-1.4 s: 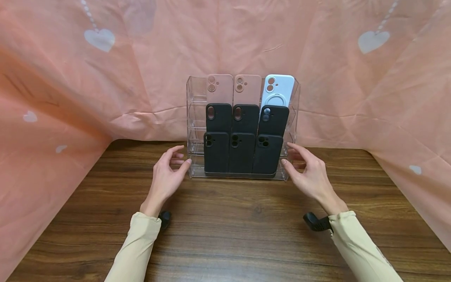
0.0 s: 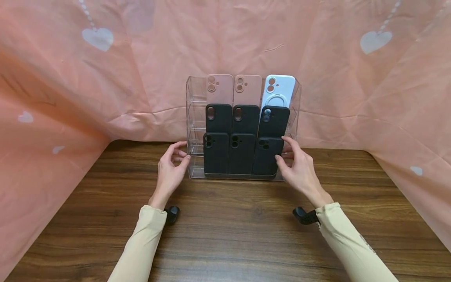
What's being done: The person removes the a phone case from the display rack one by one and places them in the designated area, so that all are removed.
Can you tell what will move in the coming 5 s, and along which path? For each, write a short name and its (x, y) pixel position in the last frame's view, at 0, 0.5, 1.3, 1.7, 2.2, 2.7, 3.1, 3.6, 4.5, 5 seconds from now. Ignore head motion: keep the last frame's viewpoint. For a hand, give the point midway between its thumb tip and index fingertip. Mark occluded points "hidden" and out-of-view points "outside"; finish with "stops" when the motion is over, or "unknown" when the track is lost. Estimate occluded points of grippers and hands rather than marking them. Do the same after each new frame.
black phone case with square camera cutout: (268, 156) (268, 157) (268, 153) (271, 150) (267, 164) (261, 180) (252, 188) (239, 194) (226, 202) (220, 205)
right hand: (284, 147) (285, 147) (286, 142) (288, 136) (284, 145) (275, 160) (266, 167) (253, 172) (239, 180) (231, 184)

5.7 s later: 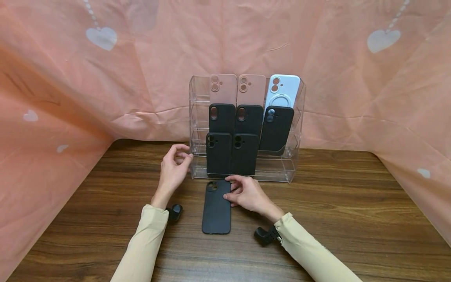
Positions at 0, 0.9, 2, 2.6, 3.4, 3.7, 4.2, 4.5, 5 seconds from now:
right hand: (228, 189) (228, 191) (249, 171) (264, 152) (263, 143) stops

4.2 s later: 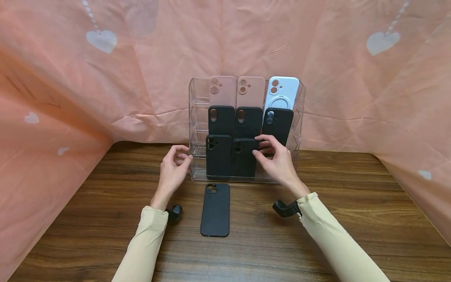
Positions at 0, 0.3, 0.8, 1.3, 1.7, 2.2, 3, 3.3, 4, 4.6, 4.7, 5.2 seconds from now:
black phone case: (244, 157) (245, 159) (246, 157) (248, 158) (250, 166) (252, 183) (250, 197) (247, 202) (245, 207) stops
right hand: (259, 145) (259, 147) (261, 145) (264, 142) (265, 150) (265, 164) (260, 179) (258, 184) (253, 192) stops

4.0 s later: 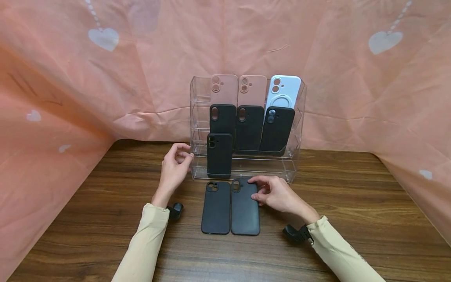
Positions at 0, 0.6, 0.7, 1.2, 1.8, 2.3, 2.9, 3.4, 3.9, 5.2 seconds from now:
right hand: (254, 190) (254, 192) (253, 191) (253, 192) (254, 192) (252, 168) (242, 149) (238, 146) (234, 143) (233, 147)

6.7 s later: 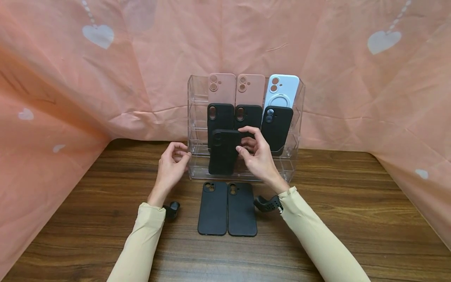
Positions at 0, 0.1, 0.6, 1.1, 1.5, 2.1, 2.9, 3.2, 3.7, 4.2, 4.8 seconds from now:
black phone case: (225, 152) (227, 153) (236, 163) (249, 171) (260, 178) (271, 189) (275, 200) (273, 203) (272, 207) (270, 210) (269, 210)
right hand: (243, 139) (245, 139) (253, 145) (265, 153) (274, 159) (285, 169) (286, 182) (283, 188) (280, 195) (277, 197) (278, 199)

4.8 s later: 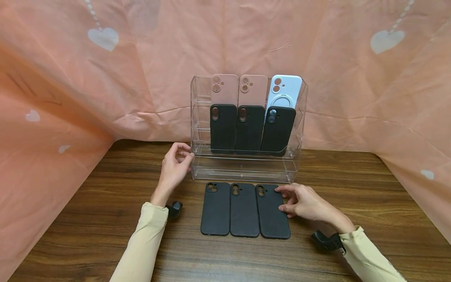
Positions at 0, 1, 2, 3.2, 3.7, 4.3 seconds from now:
right hand: (280, 199) (292, 181) (299, 141) (295, 117) (294, 118) (299, 114)

